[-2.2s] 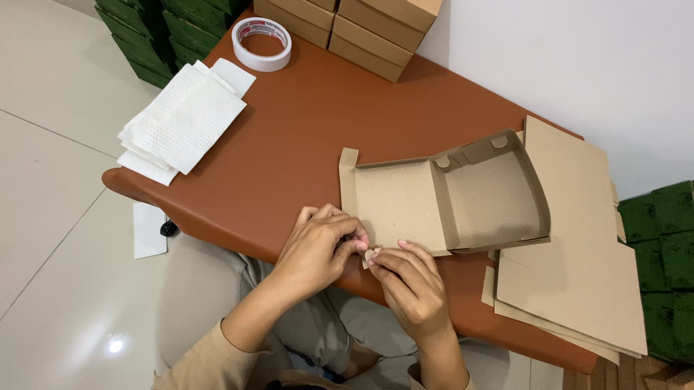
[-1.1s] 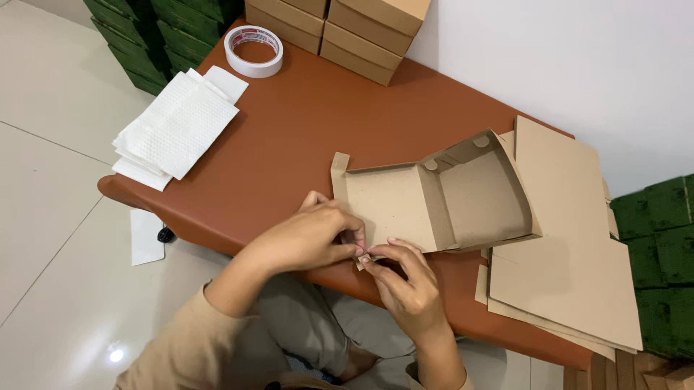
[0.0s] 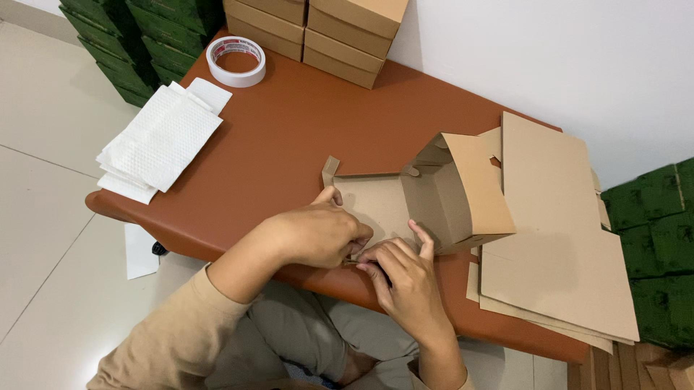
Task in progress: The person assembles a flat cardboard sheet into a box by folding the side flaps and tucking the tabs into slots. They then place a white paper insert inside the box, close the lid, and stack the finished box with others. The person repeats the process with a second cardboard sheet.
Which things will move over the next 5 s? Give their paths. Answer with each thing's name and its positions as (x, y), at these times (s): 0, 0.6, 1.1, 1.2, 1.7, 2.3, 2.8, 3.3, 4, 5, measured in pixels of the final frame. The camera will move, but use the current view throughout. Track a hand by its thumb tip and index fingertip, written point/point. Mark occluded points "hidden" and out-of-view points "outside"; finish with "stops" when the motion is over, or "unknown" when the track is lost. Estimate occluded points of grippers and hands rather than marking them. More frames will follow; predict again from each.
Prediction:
brown cardboard box: (421, 204) (411, 213) (401, 230) (395, 230) (376, 181) (369, 172) (365, 170) (366, 173) (369, 171) (362, 178)
left hand: (346, 247)/(340, 252) (304, 249)/(321, 238) (301, 267)/(324, 263) (305, 271)/(314, 270) (412, 265)/(403, 262) (392, 248)/(390, 249) (391, 247)/(389, 252) (400, 252)/(394, 259) (405, 254)/(398, 265) (394, 268)/(390, 274)
right hand: (365, 258)/(364, 265) (381, 280)/(374, 292) (403, 303)/(391, 327) (414, 299)/(395, 324) (421, 281)/(415, 252) (414, 257)/(412, 253) (413, 265)/(415, 269) (418, 257)/(418, 261) (419, 256)/(411, 256) (414, 261)/(410, 262)

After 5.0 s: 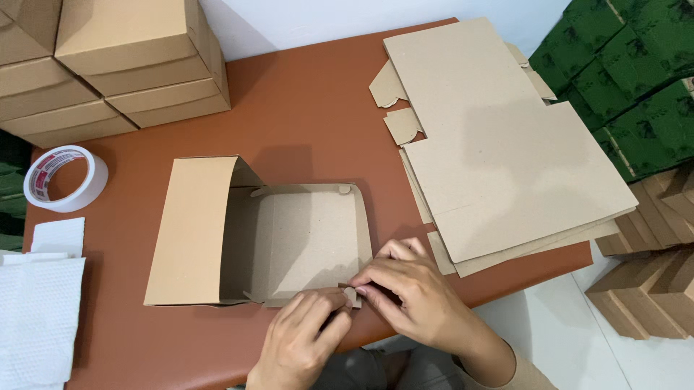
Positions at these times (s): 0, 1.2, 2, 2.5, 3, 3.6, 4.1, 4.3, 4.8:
brown cardboard box: (252, 236) (251, 240) (257, 242) (240, 249) (239, 268) (260, 272) (288, 241) (280, 241) (277, 235)
left hand: (340, 309)/(343, 313) (339, 303)/(339, 313) (348, 310)/(344, 307) (326, 302)/(333, 304) (238, 383)/(214, 366) (210, 300)/(198, 262) (217, 237)/(226, 229) (227, 234)/(221, 226) (197, 257)/(167, 222)
right hand: (358, 287)/(356, 289) (356, 290)/(356, 293) (358, 283)/(363, 285) (345, 310)/(353, 296) (409, 213)/(379, 227) (339, 232)/(352, 167) (337, 203)/(330, 192) (331, 209)/(324, 182) (344, 195)/(339, 170)

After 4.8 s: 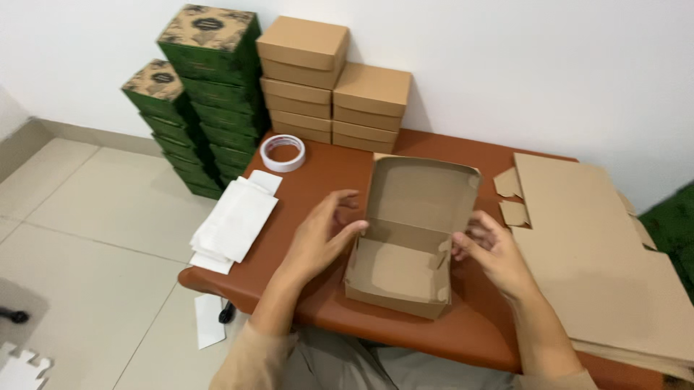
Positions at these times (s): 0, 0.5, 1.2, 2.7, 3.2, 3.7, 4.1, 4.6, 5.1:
brown cardboard box: (410, 236) (426, 240) (429, 228) (428, 223) (428, 228) (421, 242) stops
white paper insert: (237, 221) (240, 216) (288, 219) (413, 252) (413, 252) hidden hidden hidden hidden
left hand: (363, 222)/(353, 195) (256, 236)/(246, 227) (271, 228)/(276, 231) (390, 211)/(383, 181) (379, 209)/(396, 190) (369, 211)/(383, 207) (355, 261)/(389, 217) (381, 271)/(390, 241) (381, 274)/(387, 249)
right hand: (456, 238)/(457, 220) (469, 229)/(480, 230) (481, 224)/(507, 215) (472, 226)/(482, 226) (479, 226)/(484, 225) (482, 237)/(467, 227) (492, 270)/(473, 222) (476, 285)/(468, 253) (469, 289)/(464, 265)

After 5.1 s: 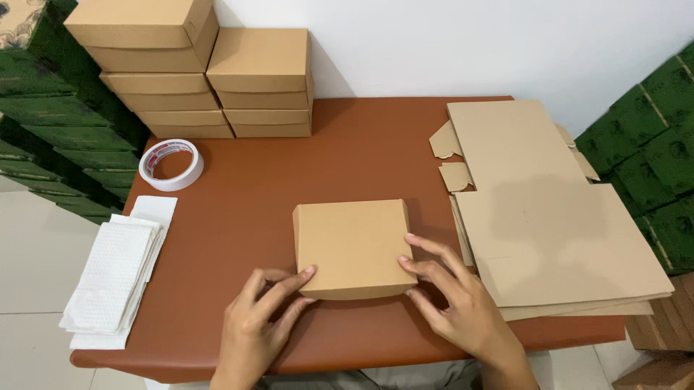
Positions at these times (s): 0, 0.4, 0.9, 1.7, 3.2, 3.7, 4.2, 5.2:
brown cardboard box: (354, 247) (354, 245) (359, 251) (321, 175) (244, 21) stops
flat brown cardboard sheet: (531, 200) (531, 200) (531, 200) (531, 200) (531, 200) (531, 200) (536, 198) (532, 184)
left hand: (310, 298)/(309, 269) (321, 293)/(309, 267) (294, 303)/(278, 243) (235, 291)/(246, 241) unknown
right hand: (412, 288)/(402, 263) (389, 293)/(409, 262) (399, 314)/(404, 295) (364, 223)/(371, 200) (444, 216)/(451, 205) (475, 267)/(497, 233) (474, 269)/(499, 234) (636, 271)/(620, 252)

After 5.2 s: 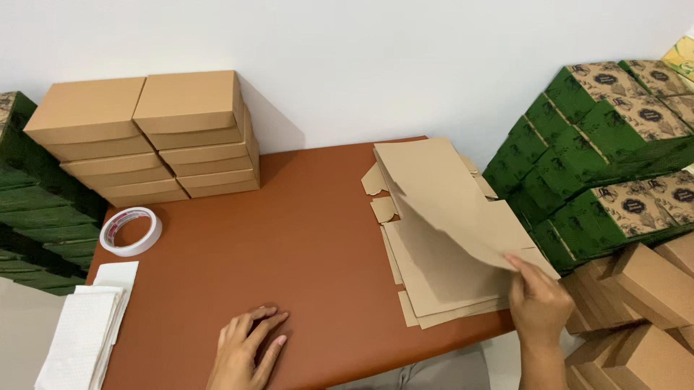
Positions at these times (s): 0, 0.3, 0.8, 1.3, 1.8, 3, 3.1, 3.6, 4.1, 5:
flat brown cardboard sheet: (450, 206) (446, 204) (448, 224) (300, 288) (304, 290) (297, 282) (298, 282) (304, 282) (316, 333) (318, 295)
left hand: (280, 339)/(285, 315) (281, 340)/(284, 316) (279, 342)/(281, 312) outside/(276, 377) outside/(275, 376) (225, 344)/(239, 325) (224, 345)/(240, 334) (229, 342)/(229, 306) outside/(263, 379) (250, 334)/(230, 332)
right hand: (524, 268)/(509, 255) (507, 255)/(498, 255) (472, 274)/(471, 276) (336, 376)/(321, 367) (352, 370)/(338, 348) outside/(228, 362) outside/(224, 362) (364, 349)/(359, 302) (417, 366)/(368, 356) (364, 305)/(378, 263)

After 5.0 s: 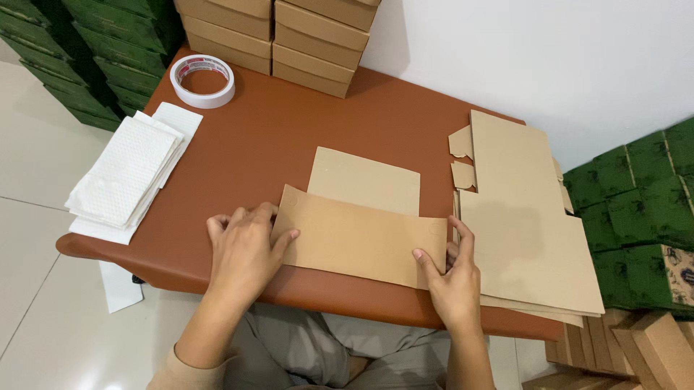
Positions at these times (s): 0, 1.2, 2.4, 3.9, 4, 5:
flat brown cardboard sheet: (363, 225) (356, 220) (367, 219) (361, 211) (361, 212) (359, 206)
left hand: (294, 232)/(275, 222) (269, 239)/(295, 194) (293, 239)/(290, 237) (325, 333)/(336, 296) (324, 320)/(331, 300) (297, 279)/(307, 274)
right hand: (419, 252)/(449, 219) (397, 258)/(411, 221) (368, 263)/(403, 219) (367, 301)/(354, 289) (363, 308)/(358, 294) (376, 333)/(385, 291)

